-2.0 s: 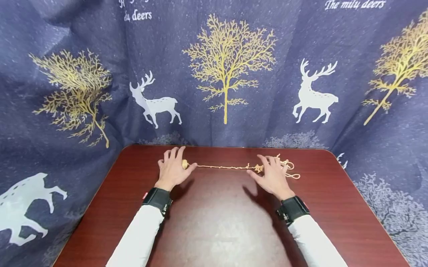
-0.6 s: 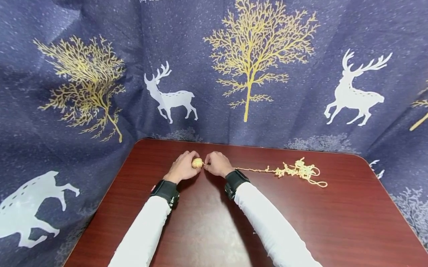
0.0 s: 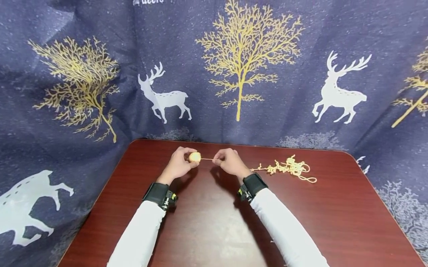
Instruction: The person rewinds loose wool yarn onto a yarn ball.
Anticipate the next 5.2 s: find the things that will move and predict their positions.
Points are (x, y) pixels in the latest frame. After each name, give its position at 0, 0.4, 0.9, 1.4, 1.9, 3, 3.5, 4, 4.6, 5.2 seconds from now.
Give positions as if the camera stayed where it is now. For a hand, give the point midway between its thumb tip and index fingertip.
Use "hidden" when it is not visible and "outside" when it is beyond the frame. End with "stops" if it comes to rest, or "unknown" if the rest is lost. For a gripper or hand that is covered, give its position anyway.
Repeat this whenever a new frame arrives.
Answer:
small yellow yarn ball: (195, 157) (210, 153) (226, 151) (227, 156) (230, 166) (225, 141) (227, 148) (242, 178) (219, 136) (227, 168)
loose tangled yellow yarn: (290, 168) (291, 168) (293, 168) (295, 169) (292, 169) (294, 169) (279, 173) (265, 168) (279, 172) (273, 172)
left hand: (197, 158) (212, 154) (227, 150) (228, 156) (231, 166) (220, 142) (226, 149) (241, 179) (217, 138) (226, 169)
right hand: (212, 161) (227, 161) (238, 165) (241, 162) (245, 151) (241, 163) (244, 161) (254, 139) (243, 165) (264, 147)

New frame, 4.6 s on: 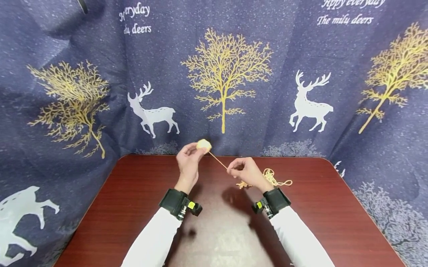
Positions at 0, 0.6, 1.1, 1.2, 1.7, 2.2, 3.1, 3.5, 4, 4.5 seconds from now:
small yellow yarn ball: (204, 145) (212, 175) (220, 173) (216, 161) (194, 143) (201, 168) (205, 149) (194, 145) (209, 170) (222, 184)
loose tangled yellow yarn: (263, 179) (258, 179) (251, 178) (250, 181) (258, 182) (255, 181) (252, 186) (251, 187) (249, 189) (247, 190)
left hand: (202, 147) (212, 177) (219, 173) (213, 161) (191, 143) (203, 169) (200, 149) (193, 146) (210, 174) (220, 183)
right hand: (228, 173) (245, 154) (237, 156) (233, 162) (229, 176) (242, 159) (234, 171) (231, 178) (245, 153) (244, 150)

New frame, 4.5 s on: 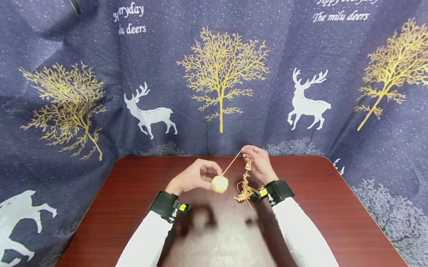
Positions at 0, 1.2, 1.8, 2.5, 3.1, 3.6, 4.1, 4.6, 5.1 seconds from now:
small yellow yarn ball: (220, 184) (204, 172) (207, 167) (194, 151) (213, 193) (213, 172) (197, 143) (197, 157) (205, 192)
left hand: (218, 183) (206, 174) (205, 165) (193, 152) (211, 192) (210, 170) (193, 145) (199, 159) (207, 193)
right hand: (242, 149) (251, 153) (244, 154) (243, 178) (252, 150) (242, 163) (240, 181) (246, 175) (256, 150)

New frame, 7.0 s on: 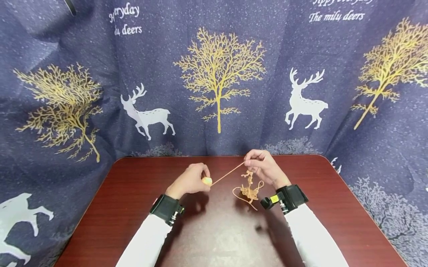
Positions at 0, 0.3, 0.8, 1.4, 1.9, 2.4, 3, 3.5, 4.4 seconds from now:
small yellow yarn ball: (207, 182) (214, 197) (213, 171) (196, 152) (214, 190) (227, 189) (215, 153) (194, 149) (214, 155)
loose tangled yellow yarn: (249, 191) (249, 185) (248, 188) (247, 193) (247, 192) (244, 179) (243, 188) (250, 191) (262, 199)
left hand: (207, 184) (214, 198) (210, 170) (195, 153) (214, 190) (224, 186) (212, 153) (192, 147) (212, 154)
right hand: (246, 162) (248, 147) (235, 165) (238, 185) (246, 161) (237, 152) (232, 180) (263, 186) (237, 175)

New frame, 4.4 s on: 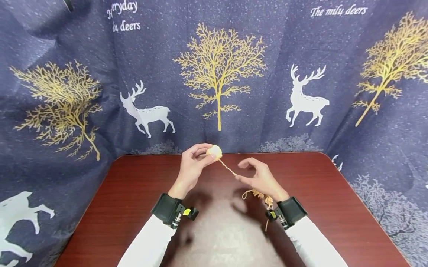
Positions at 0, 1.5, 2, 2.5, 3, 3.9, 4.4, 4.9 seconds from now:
small yellow yarn ball: (214, 153) (222, 164) (234, 188) (231, 173) (216, 153) (230, 171) (215, 155) (233, 193)
loose tangled yellow yarn: (262, 197) (258, 191) (254, 186) (252, 185) (251, 187) (246, 188) (245, 193) (254, 179)
left hand: (212, 152) (222, 165) (233, 187) (227, 172) (215, 154) (228, 171) (215, 157) (233, 193)
right hand: (237, 173) (240, 165) (236, 153) (233, 159) (232, 172) (232, 164) (230, 177) (237, 157)

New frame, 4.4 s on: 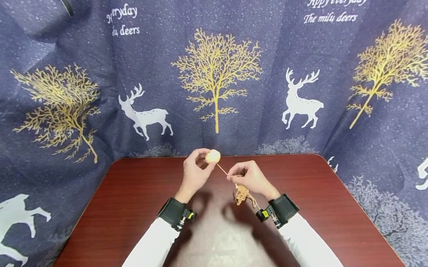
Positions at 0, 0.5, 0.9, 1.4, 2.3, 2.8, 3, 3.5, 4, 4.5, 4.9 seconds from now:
small yellow yarn ball: (213, 156) (231, 194) (226, 163) (214, 150) (219, 162) (212, 150) (216, 167) (230, 190) (221, 148) (214, 156) (224, 182)
loose tangled yellow yarn: (242, 194) (251, 180) (244, 186) (240, 193) (241, 181) (238, 192) (246, 194) (249, 178) (240, 184) (240, 194) (244, 176)
left hand: (213, 158) (230, 194) (222, 164) (213, 151) (216, 164) (210, 151) (216, 167) (229, 189) (218, 150) (213, 157) (223, 181)
right hand: (227, 178) (235, 159) (229, 162) (228, 181) (225, 166) (229, 184) (233, 177) (230, 156) (225, 169) (227, 183) (231, 160)

